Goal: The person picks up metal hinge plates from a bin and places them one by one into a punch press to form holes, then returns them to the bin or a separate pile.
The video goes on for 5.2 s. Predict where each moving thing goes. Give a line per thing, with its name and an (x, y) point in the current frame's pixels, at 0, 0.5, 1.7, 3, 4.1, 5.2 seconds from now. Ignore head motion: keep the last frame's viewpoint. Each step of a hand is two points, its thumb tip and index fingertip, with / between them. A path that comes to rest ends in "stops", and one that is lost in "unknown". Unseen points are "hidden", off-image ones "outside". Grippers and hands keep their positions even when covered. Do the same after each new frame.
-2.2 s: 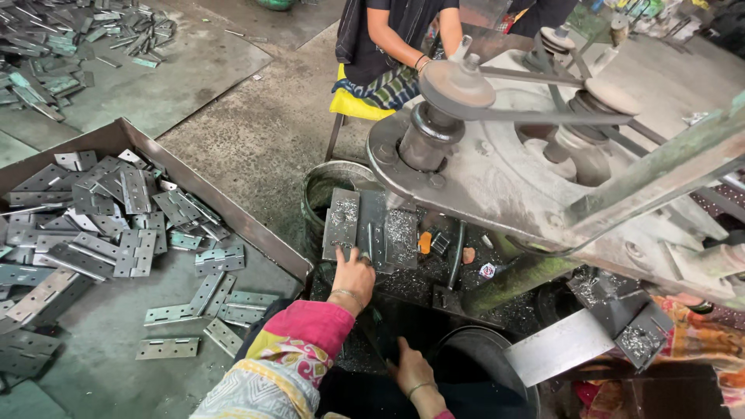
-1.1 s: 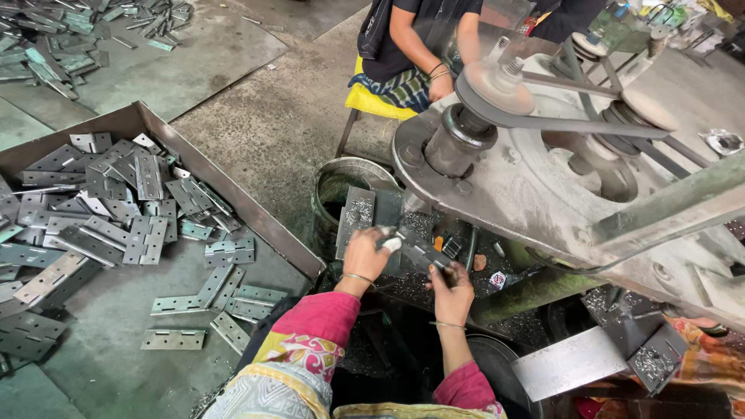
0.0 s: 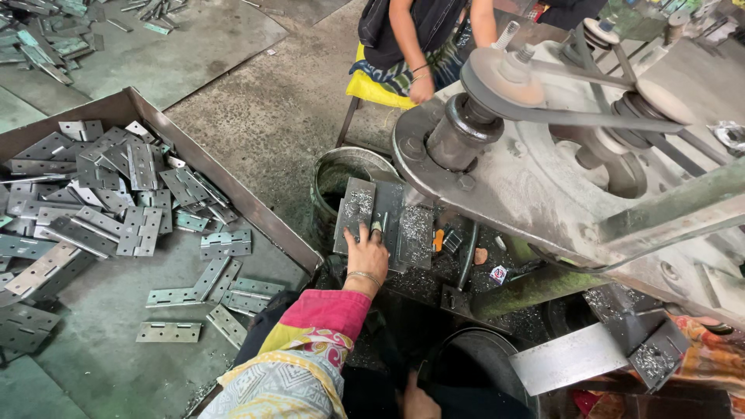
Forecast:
steel hinge with holes: (384, 230) (381, 231) (385, 208) (392, 203) stops
steel hinge with holes: (227, 326) (227, 326) (227, 326) (237, 327) (210, 308) (217, 318)
left hand: (380, 257)/(377, 249) (377, 256)/(375, 249) (379, 243)/(374, 238) (252, 314)/(230, 296) (207, 305)/(185, 291) (214, 318)/(211, 302)
right hand: (397, 392)/(415, 366) (400, 398)/(421, 372) (393, 387)/(410, 365) (405, 369)/(415, 354) stops

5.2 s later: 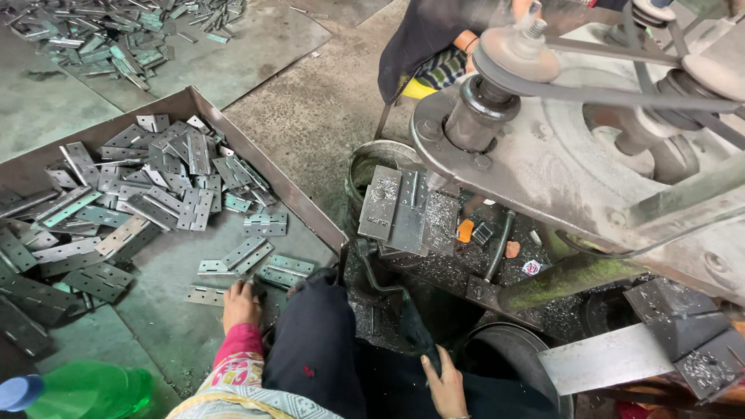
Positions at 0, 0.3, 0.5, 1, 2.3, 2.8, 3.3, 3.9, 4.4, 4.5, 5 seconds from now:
steel hinge with holes: (251, 291) (254, 287) (254, 288) (254, 292) (407, 225) (405, 214) (407, 213) (409, 211) (409, 203) stops
left hand: (250, 293)/(248, 279) (257, 295)/(258, 277) (256, 298)/(252, 276) (257, 301)/(249, 276) (398, 242)/(395, 231) (401, 238)/(395, 233) (402, 239)/(399, 231) (402, 232)/(399, 228) stops
right hand: (423, 356)/(431, 344) (424, 355)/(436, 345) (424, 357)/(435, 345) (424, 354)/(436, 344) (420, 360)/(434, 343) (422, 373)/(438, 349) (415, 374)/(437, 353) (423, 374)/(443, 351) (408, 365)/(433, 346) stops

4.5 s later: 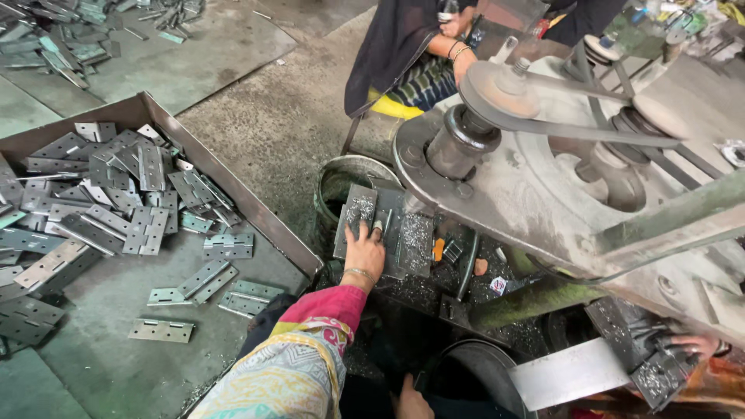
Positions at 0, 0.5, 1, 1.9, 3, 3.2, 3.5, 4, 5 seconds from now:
steel hinge with holes: (388, 226) (389, 221) (391, 215) (385, 253) (390, 263) (390, 255) (383, 238) (384, 233) (389, 220)
left hand: (379, 250)/(376, 244) (382, 254)/(377, 247) (387, 251)/(380, 239) (375, 284)/(373, 275) (368, 254)/(365, 235) (381, 282)/(380, 269) (380, 266)/(376, 260) (378, 262)/(375, 253) (384, 256)/(380, 247)
right hand: (387, 392)/(411, 366) (384, 392)/(409, 368) (382, 395)/(408, 366) (401, 388)/(419, 367) (411, 283)/(418, 271) (395, 295)/(398, 274) (398, 364)/(412, 337) (387, 382)/(412, 349) (390, 390)/(413, 361)

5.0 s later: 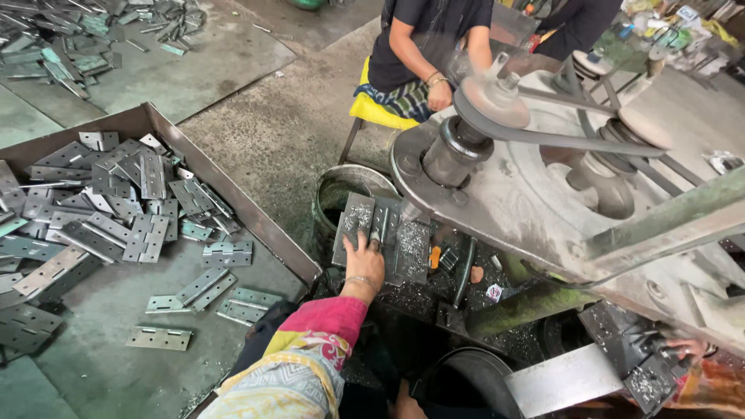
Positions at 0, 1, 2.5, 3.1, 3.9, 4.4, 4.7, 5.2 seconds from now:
steel hinge with holes: (384, 226) (383, 216) (383, 216) (382, 208) (380, 200) (384, 203) (384, 200) hidden
steel hinge with holes: hidden (224, 286) (372, 251) (373, 242) (375, 232) (381, 237) (382, 232) (380, 229)
left hand: (378, 262)/(375, 253) (243, 280)/(247, 265) (368, 262)/(369, 250) (368, 266)/(366, 263) (369, 257)/(366, 250) (373, 271)/(370, 261) (376, 266)/(370, 256) (376, 263)/(367, 252)
right hand: (384, 395)/(407, 366) (405, 380)/(413, 365) (393, 383)/(401, 371) (381, 401)/(398, 376) (383, 400)/(401, 378) (375, 392)/(396, 373) (395, 403)/(413, 377) (395, 402)/(410, 379)

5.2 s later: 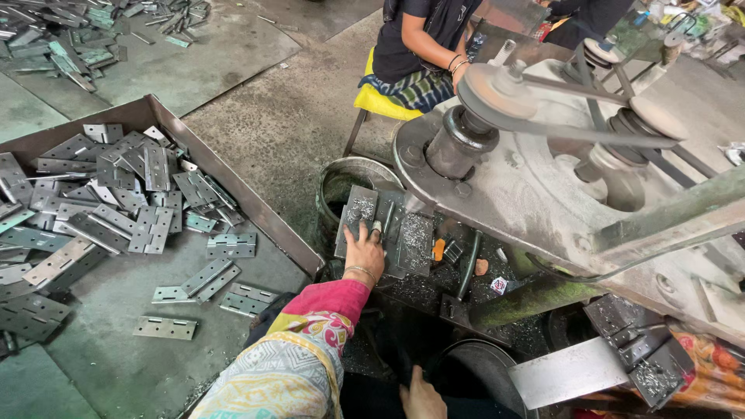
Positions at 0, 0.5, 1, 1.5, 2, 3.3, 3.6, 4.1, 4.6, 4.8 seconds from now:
black press lever handle: (396, 354) (391, 358) (385, 363) (393, 346) (392, 347) (394, 334) (398, 349) (392, 350) (389, 353) (397, 354)
steel hinge with holes: (388, 219) (389, 216) (389, 215) (386, 229) (384, 249) (388, 241) (386, 234) stops
left hand: (384, 254)/(375, 242) (385, 250)/(379, 239) (385, 246)/(378, 236) (382, 267)/(376, 258) (374, 280)/(375, 270) (383, 264)/(382, 255) (381, 261)/(378, 256) (380, 258)/(377, 254) (382, 258)/(380, 249) (383, 258)/(381, 249)
right hand: (403, 390)/(419, 368) (387, 387)/(409, 366) (377, 389)/(404, 365) (404, 383)/(419, 361) (401, 381)/(418, 359) (401, 326)/(409, 300) (402, 382)/(421, 351) (396, 389)/(414, 360) (388, 381)/(408, 361) (406, 390)/(421, 361)

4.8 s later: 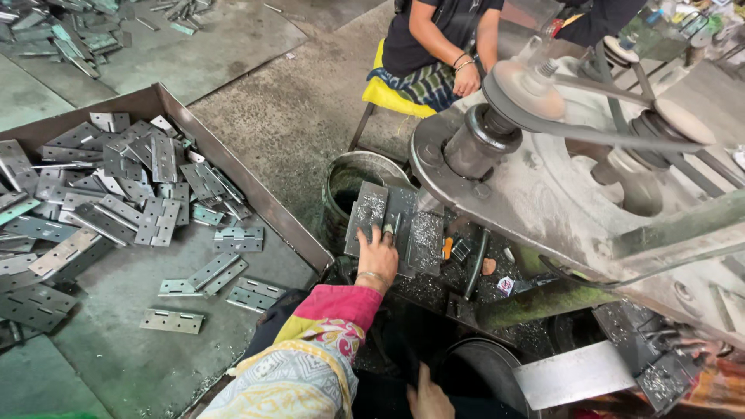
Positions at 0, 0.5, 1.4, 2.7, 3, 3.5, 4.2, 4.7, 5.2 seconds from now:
black press lever handle: (402, 353) (398, 360) (391, 366) (411, 339) (408, 340) (409, 346) (397, 344) stops
steel hinge with holes: (396, 229) (396, 226) (397, 216) (403, 206) (403, 206) (403, 206) (403, 206) (397, 194) (396, 189)
steel hinge with holes: (250, 300) (250, 300) (250, 300) (262, 311) (252, 328) (255, 307) (393, 242) (389, 229) (390, 223)
steel hinge with holes: (261, 289) (261, 289) (261, 289) (267, 294) (256, 306) (244, 311) (226, 318) stops
left hand: (391, 257)/(388, 248) (390, 248)/(388, 241) (392, 251)/(388, 237) (258, 305)/(260, 287) (245, 325)/(246, 307) (251, 326)/(247, 300) (389, 285)/(388, 261) (379, 256)/(376, 254) (380, 250)/(378, 246)
right hand: (410, 389)/(425, 361) (402, 397)/(421, 363) (384, 381)/(406, 357) (425, 369)/(426, 351) (423, 366)/(422, 349) (421, 371)/(422, 353) (406, 362)/(412, 348) (400, 380)/(415, 355) (401, 385)/(418, 360)

